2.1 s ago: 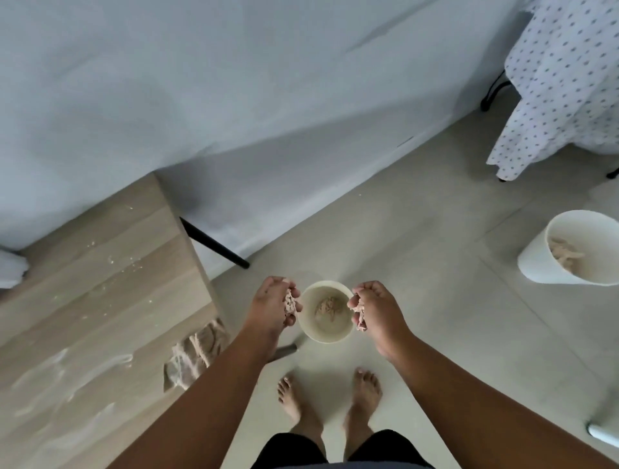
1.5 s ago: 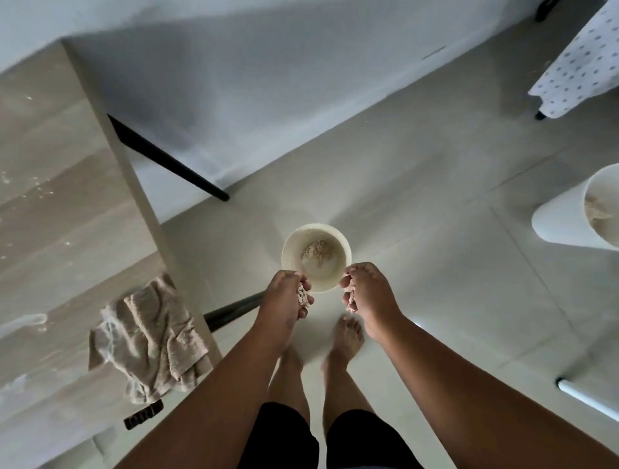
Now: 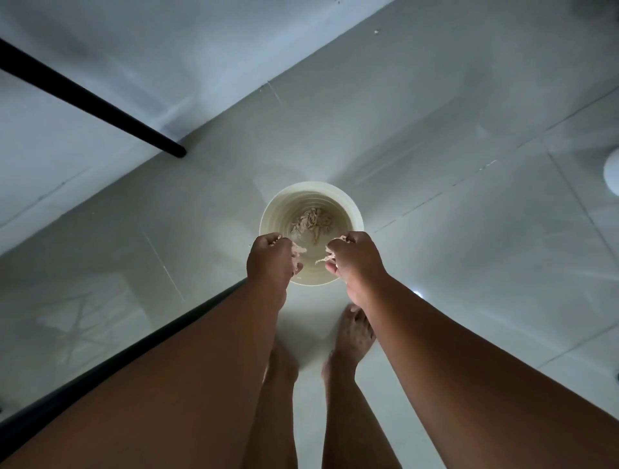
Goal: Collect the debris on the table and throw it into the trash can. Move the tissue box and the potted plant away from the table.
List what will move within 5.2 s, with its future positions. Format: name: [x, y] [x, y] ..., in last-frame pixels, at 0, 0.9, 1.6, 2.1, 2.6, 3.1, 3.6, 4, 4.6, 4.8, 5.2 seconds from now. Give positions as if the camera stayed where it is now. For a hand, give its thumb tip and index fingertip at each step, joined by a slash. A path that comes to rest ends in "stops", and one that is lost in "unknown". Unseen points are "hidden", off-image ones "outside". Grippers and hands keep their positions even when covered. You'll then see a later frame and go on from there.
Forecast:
left hand: [284, 247]/[283, 238] [279, 220]/[283, 208] unknown
right hand: [330, 244]/[335, 239] [358, 229]/[353, 215] unknown

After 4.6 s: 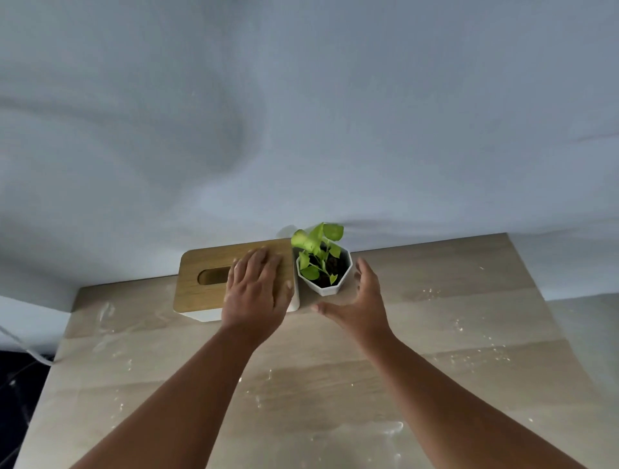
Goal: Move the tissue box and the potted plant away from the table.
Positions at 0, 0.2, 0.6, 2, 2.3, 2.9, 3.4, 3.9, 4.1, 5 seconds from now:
green plant in white pot: [323, 264] [323, 264] [323, 264] [499, 238] stops
white tissue box with wooden lid: [235, 279] [235, 279] [235, 279] [235, 279] [235, 279] [235, 279] [235, 279] [244, 277] [243, 278] [385, 261]
left hand: [286, 282]/[275, 259] [284, 282]/[274, 257] [283, 282]/[274, 257] [283, 281]/[272, 257] [281, 282]/[271, 257] [284, 283]/[272, 259] [255, 283]/[259, 257] [206, 306]/[171, 277] [200, 304]/[174, 285] [357, 290]/[333, 264]
right hand: [313, 307]/[358, 259] [309, 300]/[354, 254] [307, 288]/[340, 253] [473, 259]/[525, 235] [471, 262]/[521, 241] [473, 278]/[535, 263] [344, 321]/[373, 290] [257, 312]/[295, 270] [261, 304]/[293, 269] [430, 286]/[456, 253]

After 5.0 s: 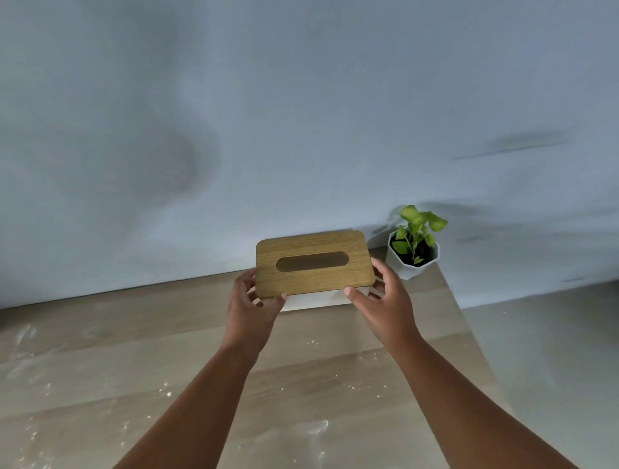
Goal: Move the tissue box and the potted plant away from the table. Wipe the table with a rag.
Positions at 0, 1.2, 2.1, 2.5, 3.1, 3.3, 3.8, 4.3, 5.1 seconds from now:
white tissue box with wooden lid: [314, 269] [338, 263] [338, 270] stops
beige rag: hidden hidden outside outside outside outside outside outside [417, 424]
left hand: [283, 295]/[260, 271] [313, 289]/[290, 267] [317, 363]/[276, 324] outside/[294, 432] outside outside outside outside outside
right hand: [348, 288]/[372, 258] [375, 281]/[396, 253] [395, 337]/[414, 303] [453, 451]/[467, 406] outside outside outside outside outside/[436, 422]

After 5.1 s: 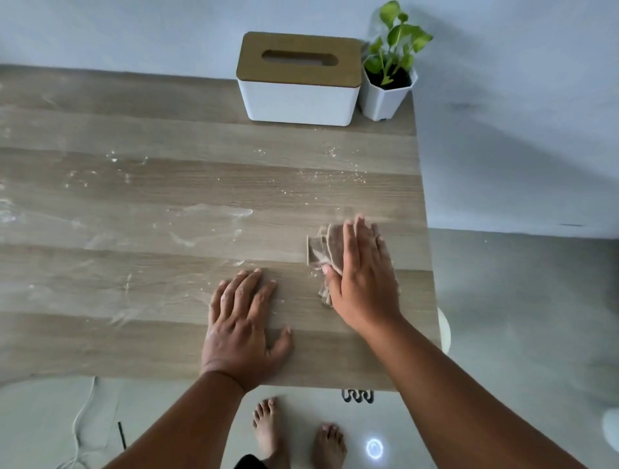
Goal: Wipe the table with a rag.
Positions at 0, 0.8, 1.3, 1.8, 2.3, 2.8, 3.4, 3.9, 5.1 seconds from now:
beige rag: [346, 261] [365, 287] [339, 305] [360, 307] [365, 288] [364, 313] [334, 232] [377, 189] [363, 178]
right hand: [330, 265]/[350, 225] [351, 299]/[352, 260] [327, 318]/[327, 276] [341, 318]/[352, 278] [344, 293]/[356, 258] [359, 325]/[349, 283] [321, 245]/[316, 216] [358, 186]/[367, 166] [350, 182]/[357, 160]

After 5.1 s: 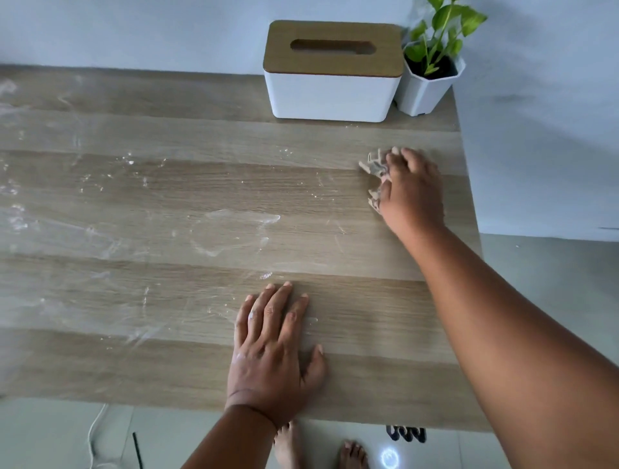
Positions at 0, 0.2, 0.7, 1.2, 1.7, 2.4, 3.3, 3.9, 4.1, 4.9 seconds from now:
beige rag: [395, 179] [354, 160] [357, 185] [306, 198] [343, 192] [357, 254] [353, 309] [355, 256] [352, 294] [361, 311]
left hand: [315, 350]/[300, 300] [315, 350]/[300, 301] [315, 350]/[300, 300] [315, 351]/[300, 299] [316, 350]/[299, 299] [310, 349]/[294, 294] [303, 347]/[294, 295] stops
right hand: [388, 183]/[395, 158] [336, 169]/[347, 140] [337, 191]/[351, 162] [297, 217]/[294, 186] [324, 202]/[334, 172] [334, 268]/[349, 232] [338, 332]/[350, 287] [330, 272]/[345, 234] [329, 314]/[344, 271] [426, 317]/[419, 284]

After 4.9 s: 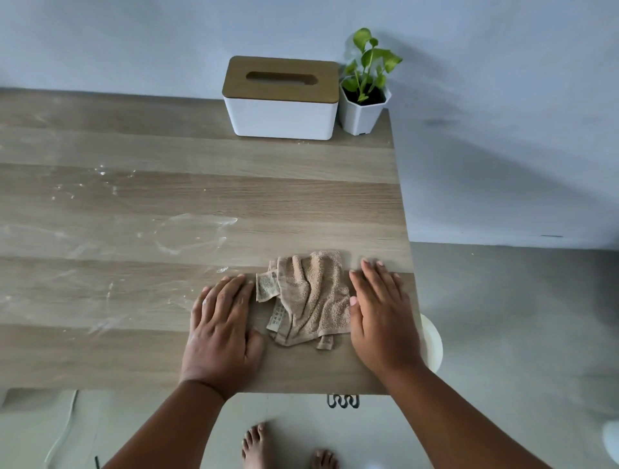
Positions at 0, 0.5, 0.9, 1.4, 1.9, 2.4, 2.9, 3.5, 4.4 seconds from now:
beige rag: [306, 299] [301, 295] [282, 315] [220, 277] [184, 301] [232, 269] [225, 229] [196, 191] [219, 198]
left hand: [251, 332]/[248, 287] [347, 277]/[335, 236] [329, 335]/[311, 289] [273, 274]/[235, 235] [226, 312]/[211, 273] [260, 290]/[259, 249] [257, 236]/[256, 209] [234, 189]/[224, 166] [253, 204]/[247, 182]
right hand: [359, 300]/[355, 274] [357, 298]/[352, 273] [345, 304]/[346, 277] [311, 272]/[322, 244] [308, 260]/[322, 234] [308, 260]/[323, 232] [302, 257]/[323, 235] stops

